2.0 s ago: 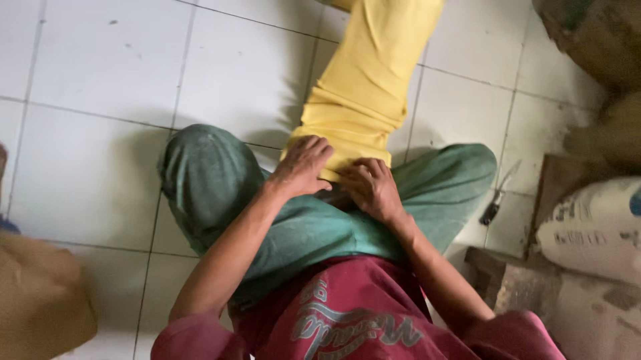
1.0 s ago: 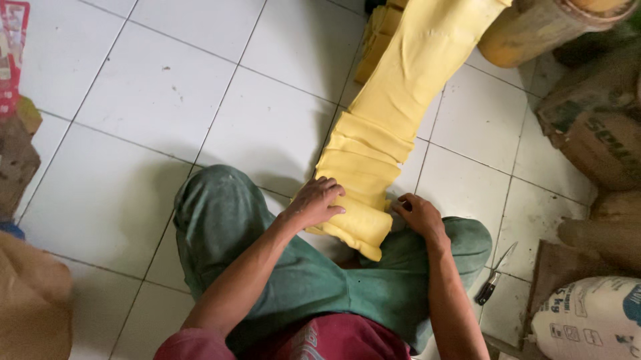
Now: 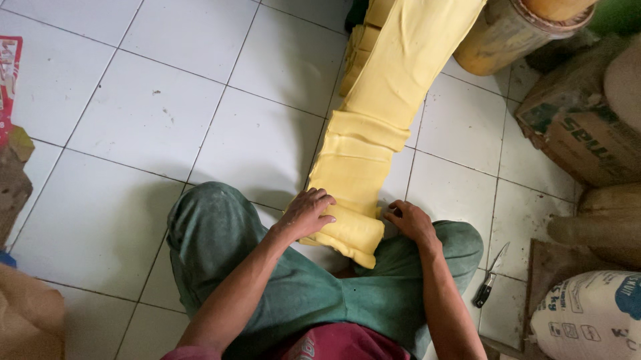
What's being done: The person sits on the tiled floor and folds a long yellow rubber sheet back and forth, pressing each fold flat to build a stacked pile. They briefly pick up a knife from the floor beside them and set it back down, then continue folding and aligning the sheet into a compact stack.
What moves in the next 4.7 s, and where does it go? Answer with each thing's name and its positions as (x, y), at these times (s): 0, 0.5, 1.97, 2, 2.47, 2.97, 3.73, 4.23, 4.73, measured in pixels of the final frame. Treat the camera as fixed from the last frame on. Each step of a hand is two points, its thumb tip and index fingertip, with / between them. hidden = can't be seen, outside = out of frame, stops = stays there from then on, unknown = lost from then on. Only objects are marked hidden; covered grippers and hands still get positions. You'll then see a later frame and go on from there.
long yellow sheet: (373, 130) (373, 132) (359, 172) (358, 173) (368, 152) (378, 133) (384, 121) (383, 132) (365, 148)
left hand: (333, 221)/(332, 206) (334, 221)/(332, 206) (331, 225)/(331, 209) (331, 226)/(331, 210) (332, 223)/(332, 208) (335, 216)/(335, 202) outside (378, 34)/(379, 34) (292, 187)/(287, 175)
right hand: (386, 216)/(391, 207) (399, 173)/(411, 161) (384, 203)/(385, 203) (384, 202)/(386, 202) (377, 195)/(371, 193) (382, 195)/(374, 191) (437, 20)/(428, 22) (424, 60)/(429, 52) (376, 200)/(370, 199)

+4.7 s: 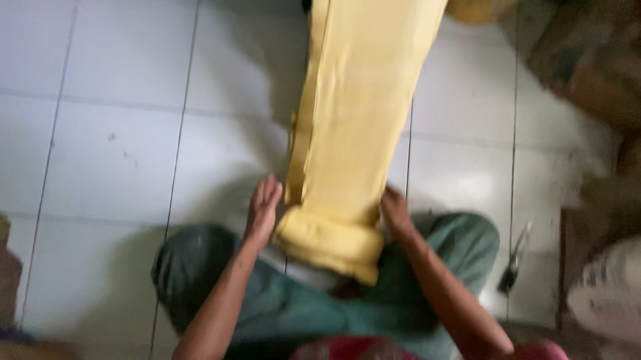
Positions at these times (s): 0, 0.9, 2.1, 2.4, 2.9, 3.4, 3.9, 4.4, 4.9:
long yellow sheet: (356, 135) (350, 170) (349, 167) (347, 160) (345, 165) (341, 164) (351, 130) (357, 121) (357, 117)
left hand: (283, 195)/(277, 181) (298, 230)/(292, 224) (323, 248)/(321, 221) (323, 248)/(322, 222) (326, 247)/(322, 220) (335, 232)/(323, 213) (328, 237)/(323, 215) (322, 213)/(293, 191) (326, 216)/(316, 186)
right hand: (377, 190)/(372, 188) (341, 267)/(347, 241) (340, 241)/(345, 215) (339, 234)/(345, 206) (339, 234)/(340, 212) (339, 235)/(339, 212) (340, 232)/(339, 209) (366, 207)/(380, 199) (340, 215)/(355, 194)

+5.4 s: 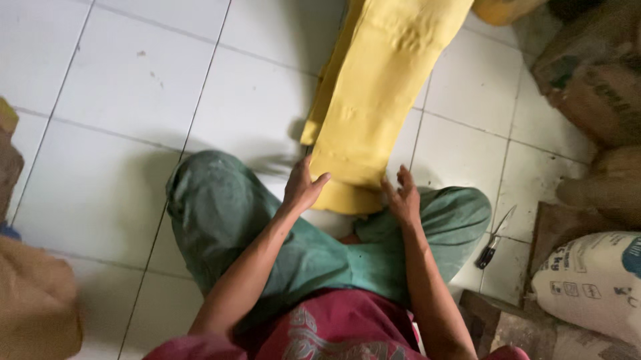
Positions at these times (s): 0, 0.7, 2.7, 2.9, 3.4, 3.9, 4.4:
long yellow sheet: (371, 105) (374, 100) (382, 84) (388, 80) (372, 110) (360, 139) (363, 147)
left hand: (329, 174)/(309, 153) (331, 176)/(320, 172) unknown
right hand: (382, 179)/(402, 166) (374, 177)/(381, 175) (440, 4)/outside (407, 86)/(400, 75) (391, 152)/(384, 165) (378, 185)/(384, 179) (349, 190)/(362, 178)

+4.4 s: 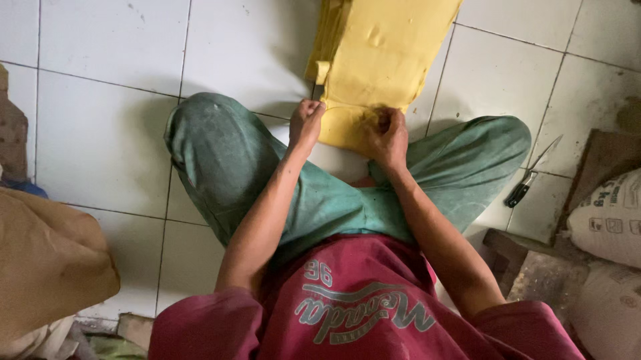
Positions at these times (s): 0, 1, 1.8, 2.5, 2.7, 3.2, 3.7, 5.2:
long yellow sheet: (379, 70) (383, 48) (380, 43) outside stops
left hand: (328, 94)/(324, 98) (350, 98)/(339, 83) (347, 95)/(346, 86) (298, 85)/(298, 79) (272, 75)/(273, 69) (250, 60)/(251, 52) (259, 55)/(262, 46) (278, 65)/(283, 56)
right hand: (366, 126)/(380, 111) (363, 103)/(368, 87) (371, 129)/(372, 118) (418, 111)/(411, 99) (417, 119)/(410, 116) (328, 98)/(325, 92) (306, 84)/(298, 82) unknown

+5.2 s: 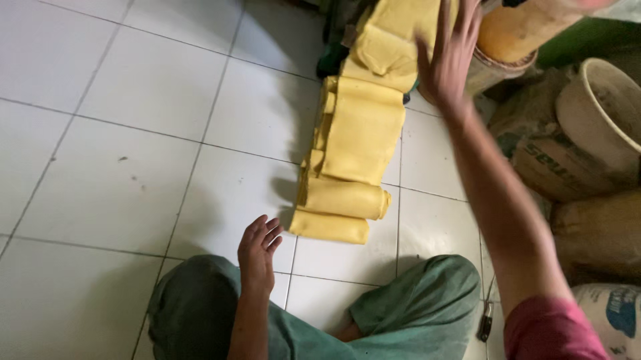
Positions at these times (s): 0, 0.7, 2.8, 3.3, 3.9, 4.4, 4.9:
long yellow sheet: (361, 130) (361, 130) (361, 130) (361, 130) (361, 130) (361, 130) (356, 149)
left hand: (263, 226)/(266, 217) (295, 225)/(294, 219) unknown

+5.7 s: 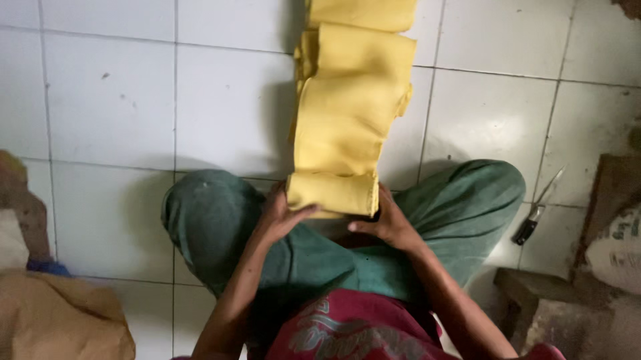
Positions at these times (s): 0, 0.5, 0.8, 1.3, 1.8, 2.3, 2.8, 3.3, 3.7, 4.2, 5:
long yellow sheet: (349, 110) (349, 127) (350, 110) (355, 87) (355, 73) (357, 69) (361, 63) (361, 59) (356, 88) (352, 104) (353, 99)
left hand: (315, 206)/(309, 188) (314, 215)/(303, 198) (322, 203)/(321, 193) (331, 137)/(341, 127) (324, 183)/(326, 168) outside outside outside (311, 15)/outside (335, 107)/(330, 68) (333, 82)/(334, 54)
right hand: (355, 225)/(363, 184) (359, 222)/(364, 211) (350, 221)/(354, 212) (393, 149)/(384, 131) outside outside outside outside (440, 32)/(431, 17) (377, 105)/(387, 67) (372, 87)/(382, 41)

